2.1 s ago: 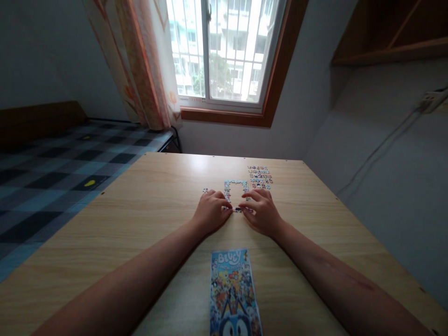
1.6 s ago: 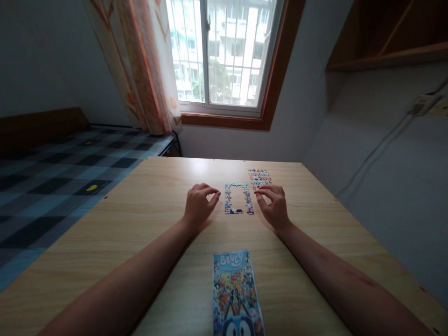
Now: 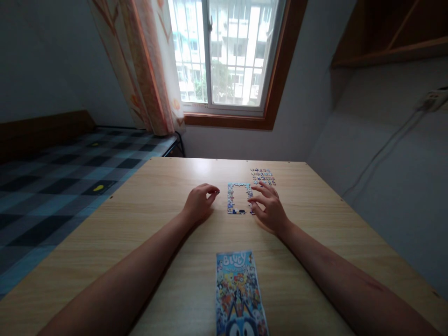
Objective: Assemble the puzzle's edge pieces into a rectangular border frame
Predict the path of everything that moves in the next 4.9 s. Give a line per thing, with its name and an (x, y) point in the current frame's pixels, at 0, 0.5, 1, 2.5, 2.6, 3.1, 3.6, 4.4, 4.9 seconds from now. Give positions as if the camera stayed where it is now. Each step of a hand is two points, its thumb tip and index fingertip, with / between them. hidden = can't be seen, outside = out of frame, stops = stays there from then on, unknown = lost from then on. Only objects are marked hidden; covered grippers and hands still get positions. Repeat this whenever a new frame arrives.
small puzzle edge piece: (217, 192) (238, 206) (239, 210) (253, 210) (252, 210) hidden hidden hidden hidden
left hand: (216, 193)/(220, 194) (239, 206)/(239, 198) (238, 205)/(239, 202) (237, 214)/(240, 215) (237, 214)/(240, 215) (234, 210)/(238, 213) (234, 210)/(238, 214) (233, 205)/(238, 206) (242, 209)/(243, 205)
right hand: (253, 203)/(249, 203) (244, 211)/(240, 213) (245, 214)/(241, 217) (256, 210)/(252, 212) (255, 211)/(251, 212) (244, 214)/(243, 211) (244, 213)/(243, 212) (249, 206)/(248, 205) (244, 205)/(246, 207)

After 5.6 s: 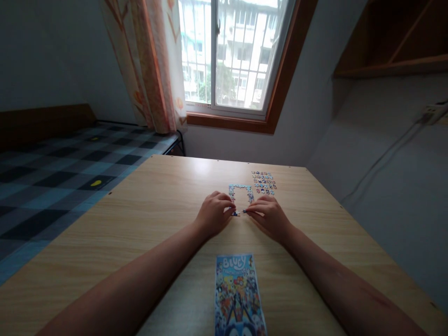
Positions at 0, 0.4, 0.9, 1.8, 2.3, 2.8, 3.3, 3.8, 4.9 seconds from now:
left hand: (235, 209)/(236, 210) (236, 214)/(236, 215) (236, 214)/(237, 215) (238, 216)/(240, 218) stops
right hand: (247, 212)/(245, 214) (244, 215)/(242, 218) (244, 216)/(242, 218) (250, 214)/(249, 212) (250, 214)/(249, 212) (249, 214)/(248, 211) (254, 207)/(253, 204) (253, 212)/(248, 211) (258, 210)/(255, 213)

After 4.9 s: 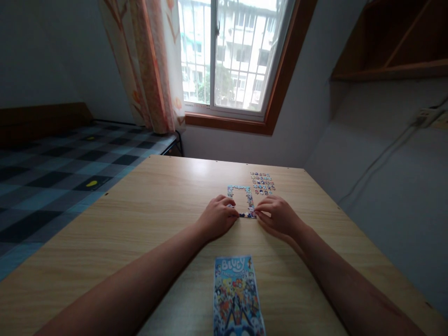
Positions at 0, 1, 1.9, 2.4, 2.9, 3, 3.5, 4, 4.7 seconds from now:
left hand: (237, 217)/(239, 219) (237, 217)/(239, 219) (243, 226)/(248, 216) (243, 226)/(248, 215) (228, 200)/(228, 191) (227, 201)/(224, 189) (233, 210)/(229, 196) (231, 208)/(228, 199) (230, 207)/(228, 198)
right hand: (256, 212)/(254, 215) (252, 217)/(248, 217) (255, 216)/(252, 219) (254, 216)/(251, 219) (257, 210)/(254, 211) (256, 211)/(252, 212) (251, 210)/(248, 196) (249, 213)/(245, 201) (250, 211)/(249, 202)

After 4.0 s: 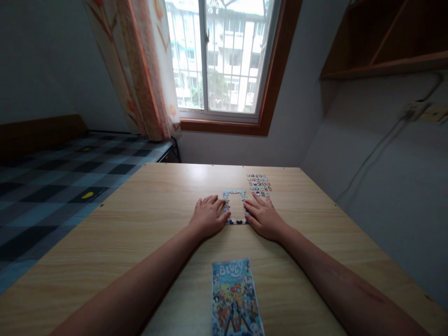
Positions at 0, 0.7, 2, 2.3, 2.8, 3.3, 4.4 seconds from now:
left hand: (228, 212)/(225, 203) (227, 211)/(226, 202) (224, 208)/(222, 199) (226, 210)/(223, 199) (221, 205)/(219, 198) (221, 205)/(216, 196) (195, 187)/(185, 181)
right hand: (246, 216)/(242, 204) (248, 214)/(246, 205) (249, 211)/(249, 198) (248, 213)/(247, 201) (249, 211)/(249, 197) (250, 208)/(250, 195) (272, 210)/(275, 195)

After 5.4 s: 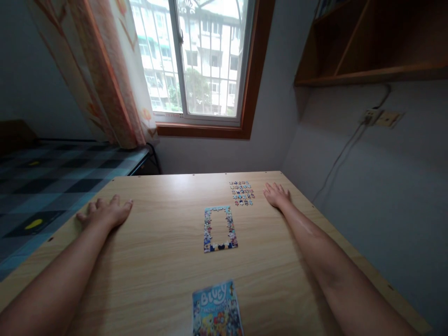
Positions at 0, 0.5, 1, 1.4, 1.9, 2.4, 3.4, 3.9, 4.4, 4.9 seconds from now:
small inner puzzle piece: (237, 203) (237, 203) (237, 203) (237, 203) hidden hidden (229, 200) (224, 197) (223, 207) (225, 212)
left hand: (131, 198)/(115, 196) (122, 202)/(112, 203) (118, 204)/(111, 203) (118, 206)/(112, 206) (117, 205)/(112, 208) (118, 206)/(114, 208) (117, 205)/(114, 208) (123, 206)/(122, 202) (204, 202)/(206, 197) (210, 206)/(208, 199)
right hand: (265, 190)/(267, 184) (266, 189)/(268, 184) (268, 190)/(269, 185) (240, 189)/(240, 190) (232, 197)/(235, 196) (228, 197)/(229, 195) (227, 200)/(229, 200) (224, 198)/(222, 199) (223, 209)/(221, 206) (225, 210)/(222, 207)

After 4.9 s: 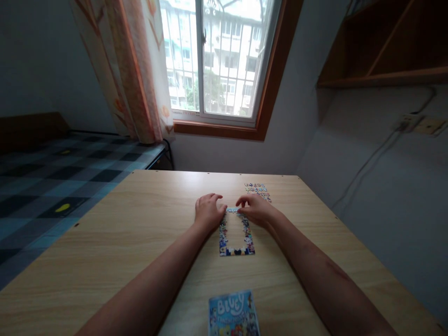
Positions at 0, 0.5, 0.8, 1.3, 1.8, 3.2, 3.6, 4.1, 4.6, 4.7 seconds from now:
left hand: (225, 205)/(222, 198) (225, 207)/(223, 200) (226, 207)/(223, 200) (232, 211)/(238, 209) (238, 215)/(244, 216) (217, 197)/(218, 196) (212, 195)/(213, 197) (212, 196)/(212, 197) (206, 195)/(208, 195) (204, 196)/(206, 196)
right hand: (240, 211)/(236, 208) (240, 211)/(237, 205) (239, 211)/(237, 204) (248, 198)/(246, 200) (244, 216)/(241, 215) (280, 195)/(277, 189) (276, 196)/(271, 190) (273, 195)/(265, 190) (261, 198)/(260, 196) (261, 198)/(259, 197)

